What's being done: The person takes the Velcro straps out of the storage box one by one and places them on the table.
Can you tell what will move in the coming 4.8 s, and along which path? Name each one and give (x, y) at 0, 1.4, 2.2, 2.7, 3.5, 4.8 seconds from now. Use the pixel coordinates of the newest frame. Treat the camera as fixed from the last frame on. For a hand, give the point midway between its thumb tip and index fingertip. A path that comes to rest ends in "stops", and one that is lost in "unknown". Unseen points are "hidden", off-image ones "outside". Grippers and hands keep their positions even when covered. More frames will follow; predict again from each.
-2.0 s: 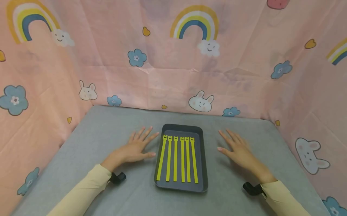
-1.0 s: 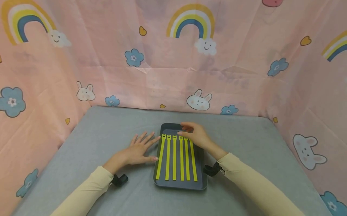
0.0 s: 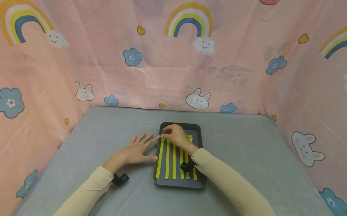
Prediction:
yellow Velcro strap: (160, 157) (160, 157) (161, 157) (161, 156) (161, 156) (165, 145)
right hand: (167, 133) (167, 135) (167, 136) (167, 135) (166, 133) (170, 122)

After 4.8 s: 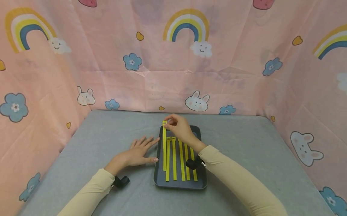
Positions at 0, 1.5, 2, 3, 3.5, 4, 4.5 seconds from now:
yellow Velcro strap: (165, 146) (186, 142) (198, 142) (215, 150) (215, 161) (214, 163) (211, 163)
right hand: (169, 123) (192, 118) (205, 118) (220, 125) (218, 135) (216, 138) (214, 138)

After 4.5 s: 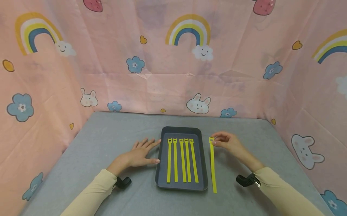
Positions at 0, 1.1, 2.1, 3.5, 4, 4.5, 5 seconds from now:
right hand: (216, 139) (212, 141) (211, 143) (214, 137) (208, 134) (198, 132) (186, 130)

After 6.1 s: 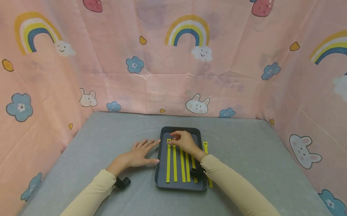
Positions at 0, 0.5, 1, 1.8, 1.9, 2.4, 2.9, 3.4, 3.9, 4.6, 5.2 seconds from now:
yellow Velcro strap: (169, 160) (169, 160) (169, 160) (169, 160) (169, 160) (169, 161) (169, 161) (167, 160) (165, 158) (167, 155) (169, 148)
right hand: (174, 138) (174, 139) (173, 140) (174, 141) (174, 141) (173, 141) (173, 141) (172, 138) (172, 137) (174, 133) (176, 127)

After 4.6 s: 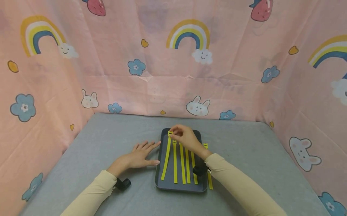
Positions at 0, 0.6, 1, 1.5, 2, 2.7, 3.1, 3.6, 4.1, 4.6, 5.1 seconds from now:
yellow Velcro strap: (168, 156) (170, 149) (171, 146) (175, 144) (184, 144) (204, 148) (214, 154) (222, 165) (219, 168) (217, 170) (216, 168)
right hand: (175, 134) (176, 128) (178, 125) (183, 122) (194, 122) (212, 125) (220, 130) (224, 139) (223, 144) (219, 145) (217, 144)

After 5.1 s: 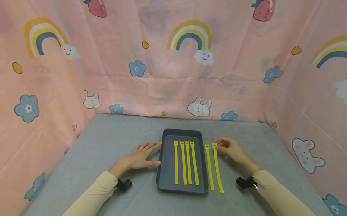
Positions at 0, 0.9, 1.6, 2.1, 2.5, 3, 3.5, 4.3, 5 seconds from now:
right hand: (219, 145) (218, 145) (217, 146) (218, 146) (219, 144) (219, 137) (211, 135) (194, 133) (184, 136)

